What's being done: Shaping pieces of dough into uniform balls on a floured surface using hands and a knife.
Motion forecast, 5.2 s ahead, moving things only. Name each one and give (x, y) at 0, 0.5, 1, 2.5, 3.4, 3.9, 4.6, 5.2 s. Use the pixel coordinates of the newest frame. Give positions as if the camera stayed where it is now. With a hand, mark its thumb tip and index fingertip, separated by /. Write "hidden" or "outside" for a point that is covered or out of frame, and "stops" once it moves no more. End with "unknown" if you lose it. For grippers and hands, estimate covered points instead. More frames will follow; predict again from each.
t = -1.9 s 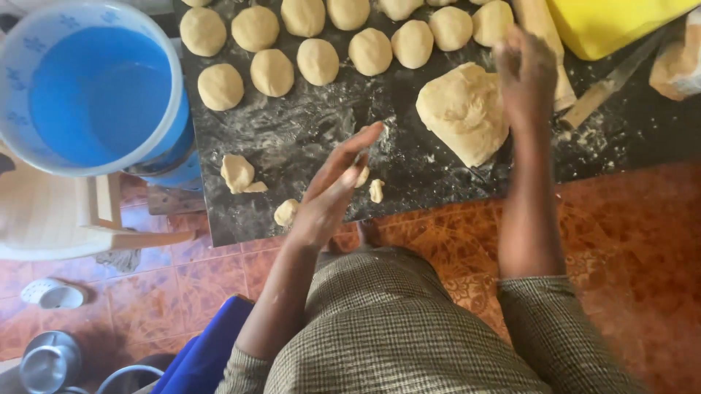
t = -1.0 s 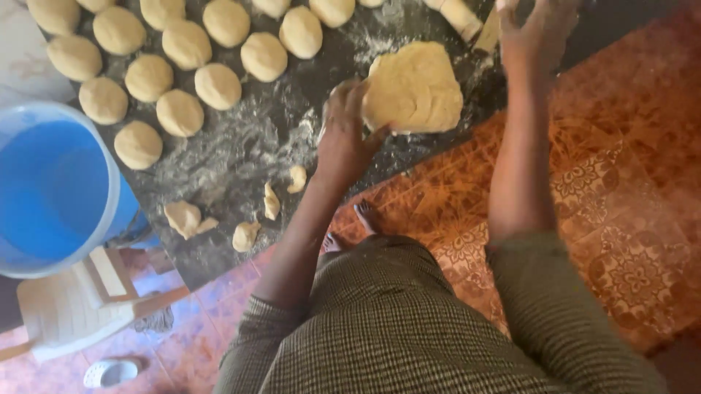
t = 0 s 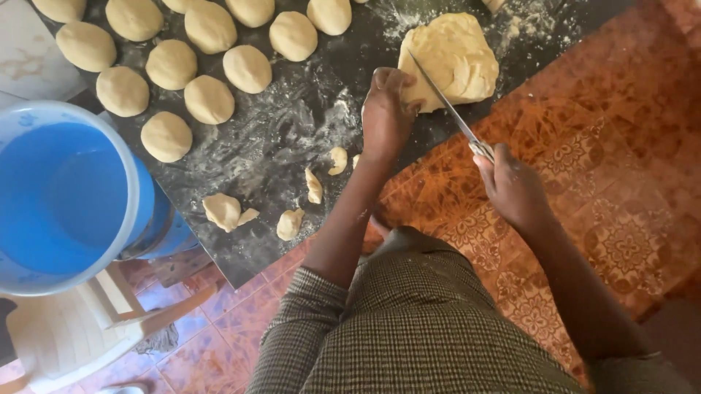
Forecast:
knife with wooden handle: (455, 113) (437, 109) (578, 166) (534, 22) stops
small portion of dough: hidden (414, 98) (372, 122) (351, 90) (347, 150) (365, 191) (402, 176) (376, 186)
left hand: (421, 103)/(410, 83) (412, 112)/(401, 96) (362, 133)/(347, 113) (359, 81)/(356, 77) (352, 161)/(333, 140) (355, 187)/(357, 177) (454, 195)/(380, 143) (389, 193)/(368, 160)
right hand: (480, 161)/(495, 166) (471, 155)/(485, 146) (600, 221)/(592, 240) (538, 106)/(544, 88) (404, 175)/(391, 92) (391, 219)/(346, 153) (390, 163)/(385, 153) (378, 188)/(362, 165)

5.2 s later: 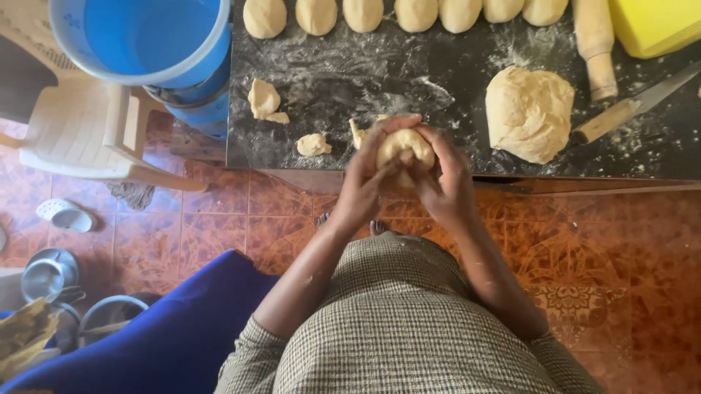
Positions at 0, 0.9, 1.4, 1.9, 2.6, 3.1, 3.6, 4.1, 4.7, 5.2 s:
small portion of dough: (404, 150) (388, 133) (383, 140) (377, 148) (371, 160) (307, 190) (65, 269) outside outside outside
left hand: (411, 161)/(415, 118) (376, 150)/(366, 104) (363, 155)/(372, 117) (366, 160)/(374, 116) (376, 180)/(363, 144) (299, 219)/(278, 182) (12, 297)/(22, 259) outside outside outside
right hand: (404, 155)/(405, 128) (395, 139)/(400, 106) (389, 162)/(389, 119) (387, 173)/(375, 127) (378, 170)/(371, 117) (327, 203)/(306, 145) (116, 264)/(82, 232) outside outside outside

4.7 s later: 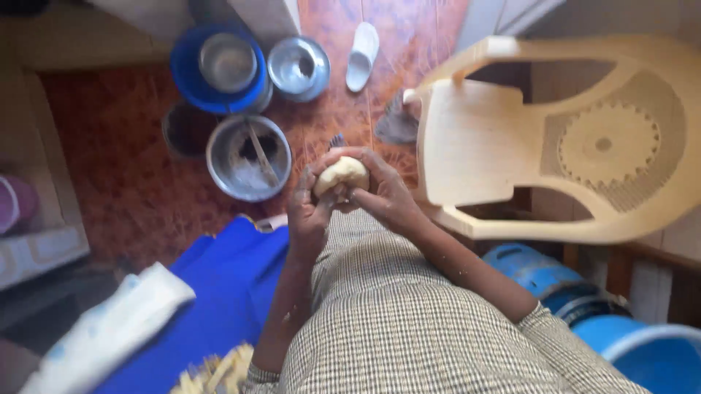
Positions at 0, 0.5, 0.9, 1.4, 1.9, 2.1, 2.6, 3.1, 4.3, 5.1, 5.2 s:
small portion of dough: (341, 178) (285, 2) outside outside outside outside outside outside outside outside outside
left hand: (341, 182)/(334, 155) outside outside outside outside outside outside outside outside outside outside
right hand: (348, 187)/(336, 147) (287, 10)/outside outside outside outside outside outside outside outside outside outside

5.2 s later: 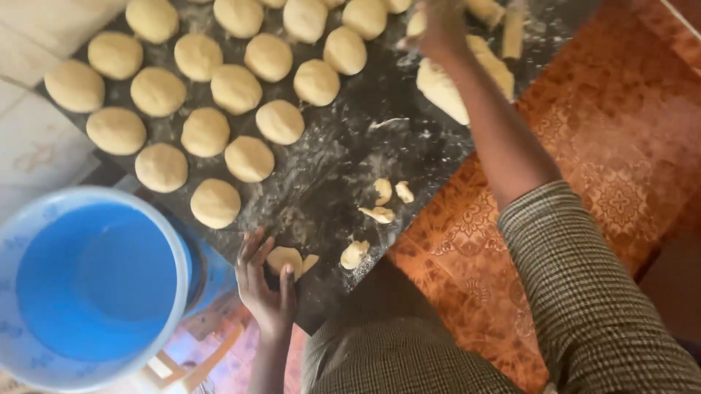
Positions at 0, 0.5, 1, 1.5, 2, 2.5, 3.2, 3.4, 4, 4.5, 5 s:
large lump of dough: (460, 83) (460, 83) (464, 83) (466, 112) (486, 107) stops
knife with wooden handle: (514, 26) (514, 26) (514, 26) (545, 101) (443, 135) (489, 156) (553, 22) (547, 27) outside (580, 22) (580, 22)
small portion of dough: (418, 24) (439, 24) stops
small portion of dough: hidden hidden hidden hidden hidden (440, 147) (443, 167) (450, 136) (530, 64) (542, 86) (490, 157)
left hand: (285, 264)/(271, 243) (325, 216)/(295, 197) (480, 86)/(451, 86) (466, 151)/(442, 133) (456, 149)/(434, 148) (443, 151)/(412, 144) (450, 170)/(413, 151) (457, 140)/(425, 119) (534, 76)/(499, 50) (604, 107)/(524, 79) (522, 182)/(535, 164)
right hand: (399, 43)/(418, 7) outside (494, 26)/outside (588, 140)/(579, 105) (485, 159)/(467, 135) (545, 188)/(524, 163) (565, 64)/(559, 31) (547, 44)/(541, 25) (553, 7)/outside (528, 81)/(516, 48) (461, 151)/(448, 129)

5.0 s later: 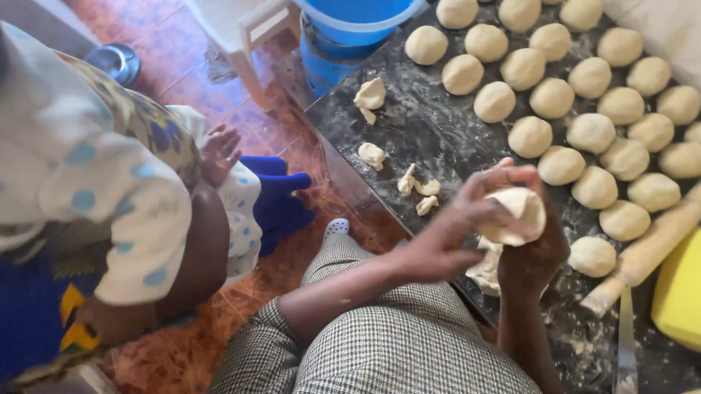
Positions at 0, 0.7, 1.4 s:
left hand: (487, 247)/(523, 231) (494, 224)/(517, 185) (507, 248)/(529, 188)
right hand: (509, 203)/(536, 183) (501, 224)/(525, 179) (503, 216)/(537, 192)

